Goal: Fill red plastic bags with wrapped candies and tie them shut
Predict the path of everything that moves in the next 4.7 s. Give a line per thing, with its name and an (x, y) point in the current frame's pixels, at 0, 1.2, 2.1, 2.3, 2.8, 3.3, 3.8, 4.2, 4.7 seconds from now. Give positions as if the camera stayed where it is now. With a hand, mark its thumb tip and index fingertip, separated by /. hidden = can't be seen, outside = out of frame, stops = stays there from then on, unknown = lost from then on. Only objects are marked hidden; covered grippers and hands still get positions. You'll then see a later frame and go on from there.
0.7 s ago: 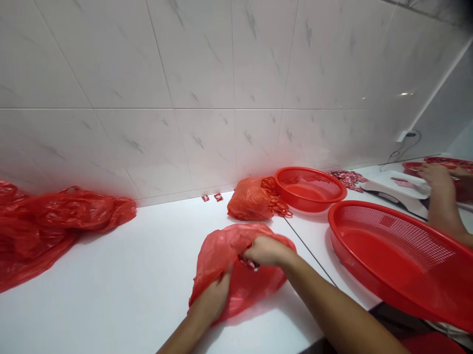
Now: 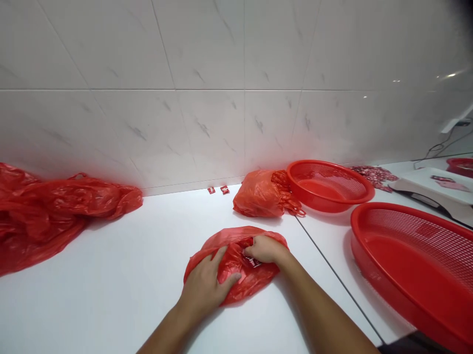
red plastic bag: (235, 264) (232, 265) (235, 261) (233, 258) (229, 255) (224, 257) (226, 257) (229, 256) (229, 254)
handful of wrapped candies: (252, 260) (241, 261) (229, 269) (231, 267) (238, 248) stops
small red wrapped candy: (211, 190) (211, 190) (211, 190) (211, 190) (211, 190) (202, 199) (193, 208) (186, 215) hidden
small red wrapped candy: (225, 190) (225, 190) (225, 190) (225, 190) (225, 190) (225, 190) (222, 192) (188, 215) hidden
left hand: (234, 273)/(227, 247) (233, 275)/(234, 269) (227, 274)/(227, 254) (237, 279)/(241, 269) (230, 271)/(238, 268) (229, 194)/(223, 184) (222, 198)/(222, 198) (193, 222)/(189, 222) (231, 262)/(243, 260)
right hand: (247, 253)/(250, 259) (241, 258)/(241, 247) (240, 238)/(243, 240) (251, 236)/(245, 236) (248, 230)/(246, 233) (236, 231)/(238, 231) (238, 231)/(239, 230) (240, 230)/(241, 232) (246, 226)/(247, 235)

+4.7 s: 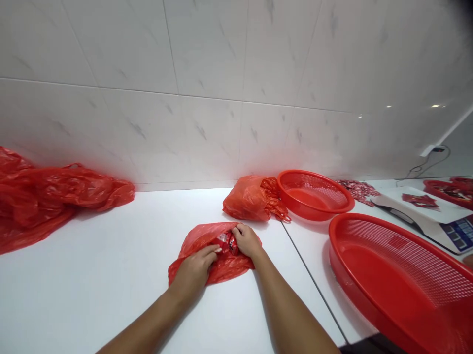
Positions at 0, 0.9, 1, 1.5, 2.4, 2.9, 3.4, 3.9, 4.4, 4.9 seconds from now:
red plastic bag: (214, 254) (216, 259) (212, 256) (221, 245) (206, 241) (212, 237) (217, 244) (199, 277) (227, 255) (223, 255)
handful of wrapped candies: (226, 243) (204, 255) (197, 253) hidden hidden hidden hidden hidden hidden hidden
left hand: (216, 261)/(227, 260) (181, 254)/(182, 244) (169, 243)/(172, 237) (151, 233)/(163, 214) (160, 188)/(166, 194) (179, 180)/(179, 166) (196, 187)/(213, 194) (213, 210)/(224, 236) (218, 208)/(217, 217) (229, 226)/(234, 205)
right hand: (234, 229)/(234, 238) (257, 249)/(263, 252) (253, 231)/(261, 242) (288, 216)/(275, 196) (245, 189)/(243, 178) (260, 184)/(251, 188) (203, 224)/(209, 199) (201, 223)/(217, 240) (224, 195)/(216, 218) (224, 231)/(220, 229)

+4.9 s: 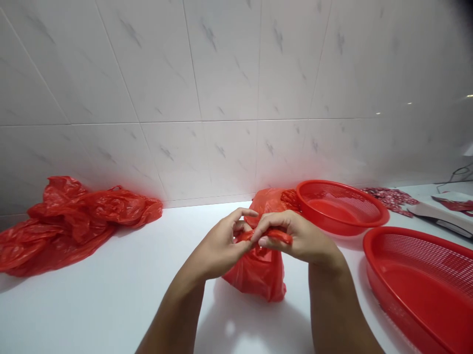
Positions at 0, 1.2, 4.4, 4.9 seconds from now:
red plastic bag: (259, 270) (240, 253) hidden hidden
left hand: (261, 240)/(262, 219) (210, 226)/(210, 236) (110, 290)/(99, 284) (155, 236)/(133, 231)
right hand: (258, 246)/(253, 244) (284, 225)/(298, 231) (240, 239)/(245, 247) (240, 237)/(243, 245)

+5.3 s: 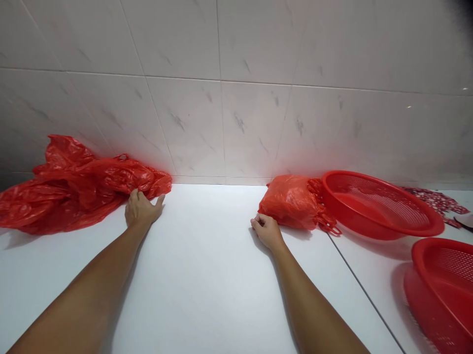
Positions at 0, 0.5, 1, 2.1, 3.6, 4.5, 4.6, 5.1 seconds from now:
thin empty red plastic bag: hidden (187, 197) (192, 211) (213, 209) (260, 216) (250, 231) (249, 231) (257, 223)
crumpled red plastic bag: (132, 177) (153, 187) (151, 204) (161, 195) stops
left hand: (163, 196)/(141, 192) (185, 214)/(166, 202) (160, 216)/(145, 212) unknown
right hand: (253, 221)/(257, 229) (254, 222)/(258, 230) (240, 238)/(239, 237) (221, 233)/(222, 231) (290, 224)/(287, 221) (295, 232)/(294, 232) (284, 240)/(282, 228) (291, 231)/(283, 226)

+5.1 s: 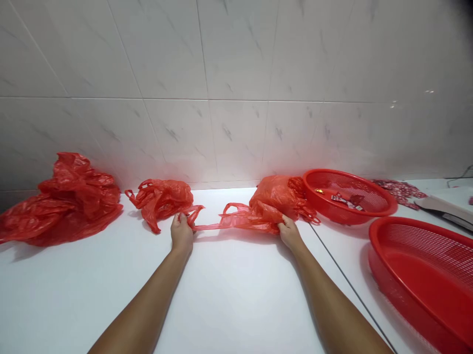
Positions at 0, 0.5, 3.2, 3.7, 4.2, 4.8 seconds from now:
crumpled red plastic bag: (163, 200) (163, 200) (163, 200) (163, 200) (169, 197) (228, 202)
left hand: (187, 212)/(188, 217) (177, 213)/(180, 216) unknown

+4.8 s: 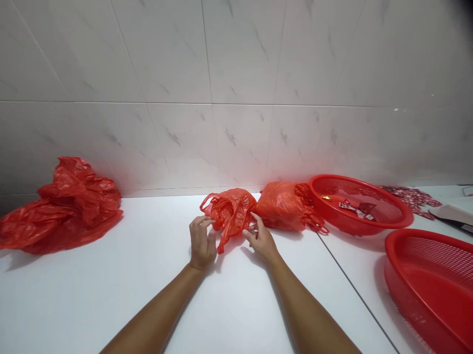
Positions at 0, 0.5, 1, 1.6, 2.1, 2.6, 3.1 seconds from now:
crumpled red plastic bag: (232, 211) (234, 212) (229, 214) (229, 218) (219, 218) (223, 220) (214, 220)
wrinkled red plastic bag: hidden hidden hidden (251, 226) (246, 228) (254, 232) (269, 247)
left hand: (214, 234)/(216, 222) (222, 235)/(223, 238) (243, 250)/(244, 253) (232, 246)/(233, 238) (226, 237)/(214, 224) (224, 240)/(218, 223) (208, 235)/(199, 222)
right hand: (245, 231)/(252, 214) (237, 253)/(233, 234) (260, 227)/(259, 218) (250, 238)/(246, 235) (258, 237)/(251, 223) (273, 225)/(245, 224) (301, 220)/(281, 221)

